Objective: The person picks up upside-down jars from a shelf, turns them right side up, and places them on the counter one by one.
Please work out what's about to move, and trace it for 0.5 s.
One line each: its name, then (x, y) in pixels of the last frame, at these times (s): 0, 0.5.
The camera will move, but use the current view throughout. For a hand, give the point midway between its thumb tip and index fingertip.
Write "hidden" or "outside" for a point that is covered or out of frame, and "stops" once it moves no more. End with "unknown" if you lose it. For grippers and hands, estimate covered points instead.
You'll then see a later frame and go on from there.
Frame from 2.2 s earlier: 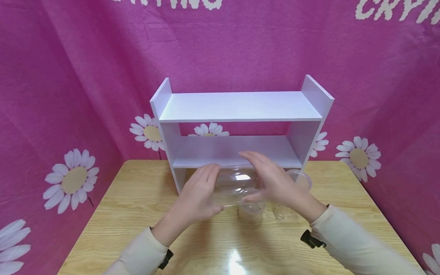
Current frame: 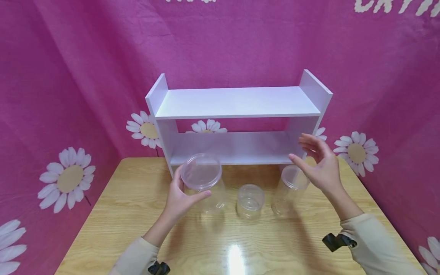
right hand: (295, 147) (315, 136)

